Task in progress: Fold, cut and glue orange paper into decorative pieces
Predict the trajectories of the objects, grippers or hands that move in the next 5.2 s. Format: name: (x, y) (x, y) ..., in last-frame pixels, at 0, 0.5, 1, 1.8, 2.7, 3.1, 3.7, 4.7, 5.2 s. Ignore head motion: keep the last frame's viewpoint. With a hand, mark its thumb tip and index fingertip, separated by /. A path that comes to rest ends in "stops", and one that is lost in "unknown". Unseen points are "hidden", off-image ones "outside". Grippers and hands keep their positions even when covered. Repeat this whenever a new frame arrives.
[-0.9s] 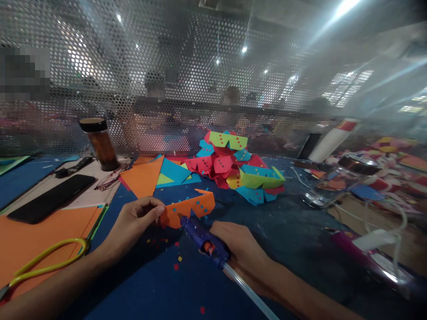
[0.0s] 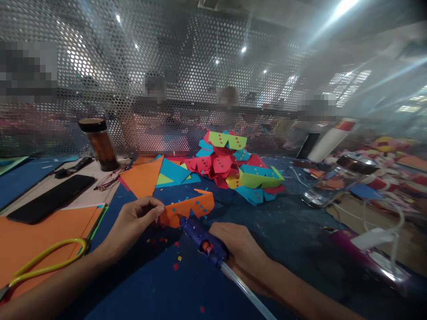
orange paper glasses with blue dots: (187, 207) (187, 207) (187, 207) (186, 207) (170, 184) (170, 185) (171, 186) (184, 201) (186, 203)
blue hot glue gun: (203, 242) (203, 243) (203, 243) (206, 241) (211, 228) (206, 236) (204, 238) (209, 235) (207, 239)
left hand: (166, 206)/(163, 215) (167, 206)/(164, 214) (166, 206)/(163, 215) (165, 206)/(162, 214) (149, 190)/(148, 196) (149, 192)/(148, 196) (151, 192)/(149, 198) (162, 202)/(160, 210) (165, 203)/(162, 212)
right hand: (204, 245)/(212, 251) (204, 244)/(214, 252) (205, 245)/(216, 252) (209, 248)/(214, 248) (205, 239)/(225, 245) (204, 250)/(220, 254) (204, 252)/(219, 256) (203, 247)/(222, 250) (202, 247)/(218, 250)

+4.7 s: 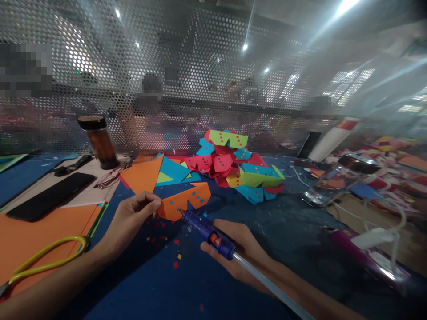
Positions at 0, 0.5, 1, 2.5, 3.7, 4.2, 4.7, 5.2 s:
blue hot glue gun: (209, 234) (207, 237) (206, 237) (207, 239) (206, 240) (207, 240) (208, 236) (214, 225)
right hand: (203, 246)/(222, 249) (202, 245)/(218, 249) (208, 246)/(214, 246) (207, 247)/(214, 246) (205, 248)/(218, 249) (206, 245)/(219, 250) (205, 244)/(221, 247) (206, 236)/(220, 244)

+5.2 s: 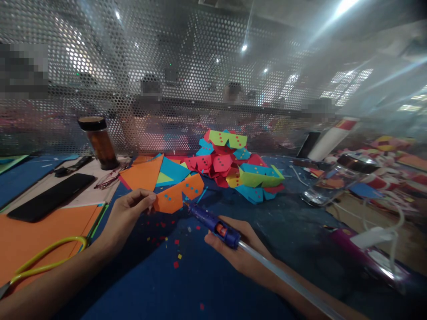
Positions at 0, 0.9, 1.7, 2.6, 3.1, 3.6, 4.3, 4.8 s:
orange paper glasses with blue dots: (179, 193) (171, 186) (173, 187) (175, 189) (182, 195) (184, 199) stops
blue hot glue gun: (214, 225) (222, 219) (219, 220) (222, 218) (213, 235) (209, 239) stops
right hand: (206, 236)/(220, 243) (220, 230)/(227, 233) (219, 231)/(227, 233) (219, 232)/(224, 231) (209, 245)/(219, 244) (209, 244)/(216, 245) (209, 239)/(213, 246) (209, 240)/(214, 245)

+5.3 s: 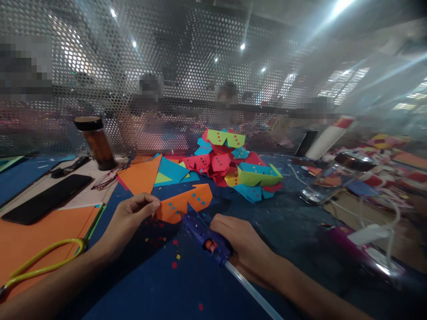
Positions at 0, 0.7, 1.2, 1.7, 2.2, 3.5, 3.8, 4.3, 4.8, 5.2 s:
blue hot glue gun: (206, 239) (205, 241) (206, 241) (206, 241) (205, 240) (202, 243) (202, 243) (207, 240) (215, 229) (239, 218)
right hand: (208, 239)/(213, 244) (207, 243)/(213, 247) (207, 242)/(212, 248) (207, 241)/(213, 246) (207, 243)/(211, 246) (204, 245)/(209, 247) (204, 245)/(209, 248) (205, 243)/(212, 246) (209, 236)/(219, 237) (222, 219)/(227, 214)

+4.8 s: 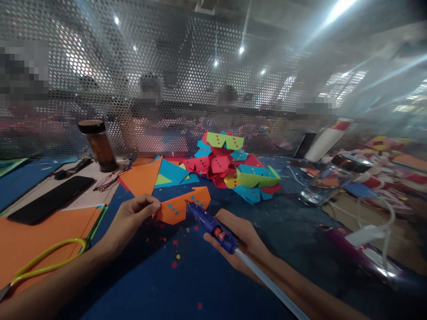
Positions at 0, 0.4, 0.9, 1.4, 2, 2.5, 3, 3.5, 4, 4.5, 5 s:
orange paper glasses with blue dots: (183, 204) (181, 206) (180, 211) (179, 210) (184, 214) (188, 217) (190, 218) (187, 218) (181, 221) (185, 227) (183, 245)
blue hot glue gun: (213, 228) (235, 216) (275, 243) (252, 241) (242, 240) stops
left hand: (162, 203)/(159, 212) (160, 202)/(156, 212) (160, 206)/(155, 214) (160, 206)/(154, 213) (162, 206)/(158, 216) (163, 207)/(161, 217) (163, 210)/(163, 217) (161, 207)/(161, 214) (159, 203)/(160, 211) (180, 235)/(186, 216) (198, 235)/(196, 239)
right hand: (208, 236)/(218, 237) (221, 219)/(225, 215) (268, 239)/(265, 232) (244, 236)/(246, 225) (242, 227)/(235, 211) (213, 213)/(208, 212) (218, 207)/(205, 208) (218, 209)/(210, 212) (214, 215)/(208, 219) (211, 223)/(203, 227) (208, 229)/(202, 229)

